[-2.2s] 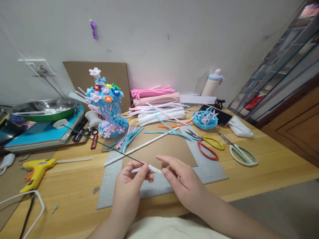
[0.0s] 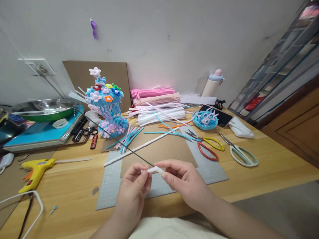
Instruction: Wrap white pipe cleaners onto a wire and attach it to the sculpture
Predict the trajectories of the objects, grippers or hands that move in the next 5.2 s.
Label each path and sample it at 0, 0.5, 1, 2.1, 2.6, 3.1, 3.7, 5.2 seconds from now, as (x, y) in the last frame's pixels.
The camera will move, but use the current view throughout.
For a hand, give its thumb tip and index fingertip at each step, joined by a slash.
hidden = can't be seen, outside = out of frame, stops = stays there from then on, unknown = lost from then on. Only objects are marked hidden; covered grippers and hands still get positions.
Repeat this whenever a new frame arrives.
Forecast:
dark wire wrapped in white pipe cleaner: (155, 167) (148, 187) (138, 161) (149, 181) (151, 171) (150, 173) (148, 187) (158, 127)
left hand: (147, 171)/(147, 172) (151, 169)/(153, 169) (154, 174)/(154, 171) (150, 176)/(148, 180) (148, 173)/(148, 169) (147, 172)/(146, 170) (151, 177)/(152, 177) (162, 133)/(157, 137)
right hand: (160, 174)/(152, 168) (157, 194)/(147, 185) (162, 175)/(149, 166) (158, 189)/(149, 188) (162, 179)/(149, 172) (158, 180)/(148, 175) (161, 189)/(146, 193) (184, 112)/(170, 109)

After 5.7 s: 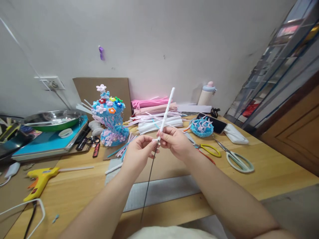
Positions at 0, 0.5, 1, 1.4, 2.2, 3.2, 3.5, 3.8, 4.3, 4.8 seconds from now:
dark wire wrapped in white pipe cleaner: (159, 139) (155, 145) (156, 146) (156, 148) (144, 151) (139, 152) (142, 154) (145, 157) (147, 159) (148, 160)
white pipe cleaner: hidden hidden hidden hidden hidden (161, 98) (179, 70) (169, 125) (170, 130) (170, 129)
blue pipe cleaner: (158, 127) (158, 127) (158, 127) (158, 127) (158, 127) (160, 121) (157, 150) stops
left hand: (160, 140)/(157, 143) (155, 145)/(155, 150) (158, 150)/(154, 152) (160, 152)/(158, 153) (149, 151)/(147, 155) (142, 152)/(143, 156) (145, 155)/(145, 158) (148, 157)/(148, 161) (149, 160)/(151, 164) (150, 160)/(152, 165)
right hand: (159, 133)/(158, 136) (154, 141)/(157, 145) stops

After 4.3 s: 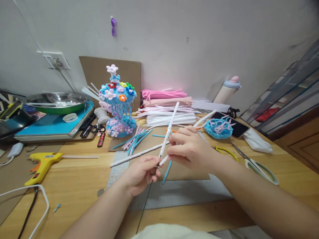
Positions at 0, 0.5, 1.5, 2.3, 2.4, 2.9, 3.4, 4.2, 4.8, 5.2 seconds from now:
dark wire wrapped in white pipe cleaner: (159, 158) (161, 159) (162, 161) (163, 166) (163, 169) (157, 161) (174, 182) (176, 175) (173, 178) (172, 163)
white pipe cleaner: (192, 128) (191, 127) (200, 131) (158, 130) (163, 138) (220, 159) (223, 146) (158, 131) (180, 143) (171, 149)
left hand: (163, 159)/(164, 164) (164, 160)/(165, 166) (167, 162)/(161, 170) (167, 171)/(158, 178) (164, 173)/(157, 180) (162, 167)/(152, 176) (170, 179)/(169, 190) (167, 179)/(168, 184) (167, 181)/(171, 178) (158, 172)/(171, 165)
right hand: (168, 155)/(171, 156) (167, 154)/(170, 157) (171, 153)/(169, 157) (200, 154)/(189, 155) (185, 160)/(176, 152) (170, 170)/(165, 175) (187, 182)/(190, 192) (187, 174)/(183, 178) (182, 182)/(170, 179) (174, 164)/(171, 169)

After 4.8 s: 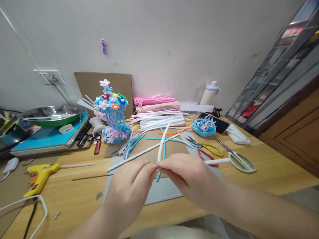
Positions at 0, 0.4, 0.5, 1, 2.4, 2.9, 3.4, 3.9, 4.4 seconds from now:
dark wire wrapped in white pipe cleaner: (159, 169) (156, 157) (155, 148) (157, 139) (157, 162) (161, 156) (159, 162) (158, 187) (164, 173)
white pipe cleaner: (162, 141) (155, 146) (162, 159) (177, 188) (150, 145) (159, 160) (112, 183) (132, 141) (126, 161)
left hand: (154, 172)/(157, 169) (145, 164)/(154, 157) (145, 157)/(154, 150) (149, 138)/(153, 140) (134, 172)/(137, 164) (156, 164)/(162, 163) (157, 176)/(160, 178) (148, 166)/(156, 168) (155, 174)/(162, 171)
right hand: (164, 171)/(156, 170) (157, 158)/(156, 162) (157, 150)/(158, 157) (157, 141)/(160, 143) (158, 164)/(161, 169) (165, 158)/(165, 165) (161, 164)/(161, 170) (167, 187)/(162, 192) (167, 175)/(168, 181)

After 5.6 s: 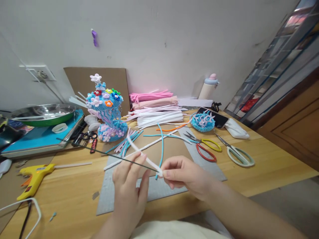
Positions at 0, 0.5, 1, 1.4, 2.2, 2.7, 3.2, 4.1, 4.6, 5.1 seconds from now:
dark wire wrapped in white pipe cleaner: (159, 173) (160, 162) (153, 186) (158, 171) (159, 165) (154, 187) (157, 178) (153, 167) (159, 167) (163, 153)
white pipe cleaner: (140, 152) (112, 191) (144, 167) (145, 145) (155, 172) (117, 152) (146, 153) (107, 152) (145, 150) (159, 165)
left hand: (142, 173)/(147, 162) (151, 182)/(158, 175) (146, 162)/(154, 166) (133, 179)/(143, 173) (152, 178)/(156, 180) (151, 173)/(151, 181) (141, 166)/(146, 165) (146, 163)/(151, 166) (141, 170)/(148, 166) (153, 175)/(158, 169)
right hand: (161, 174)/(162, 179) (162, 163)/(161, 168) (164, 184)/(159, 188) (160, 172)/(159, 177) (160, 166)/(160, 170) (164, 186)/(159, 190) (165, 178)/(154, 177) (166, 172)/(155, 169) (166, 169)/(155, 166) (168, 156)/(160, 151)

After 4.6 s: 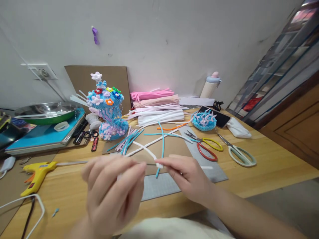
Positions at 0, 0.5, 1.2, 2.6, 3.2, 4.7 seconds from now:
dark wire wrapped in white pipe cleaner: (159, 165) (163, 152) (159, 166) (163, 156) (159, 158) (158, 160)
white pipe cleaner: (145, 149) (159, 164) (141, 153) (150, 156) (155, 162) (147, 183)
left hand: (140, 168)/(148, 165) (153, 173)/(158, 168) (142, 169)/(149, 166) (150, 165)/(153, 158) (151, 166)/(153, 166) (150, 160)/(153, 162)
right hand: (166, 168)/(155, 164) (168, 155)/(160, 150) (167, 168)/(154, 163) (168, 160)/(157, 155) (170, 162)/(159, 157) (160, 160)/(158, 165)

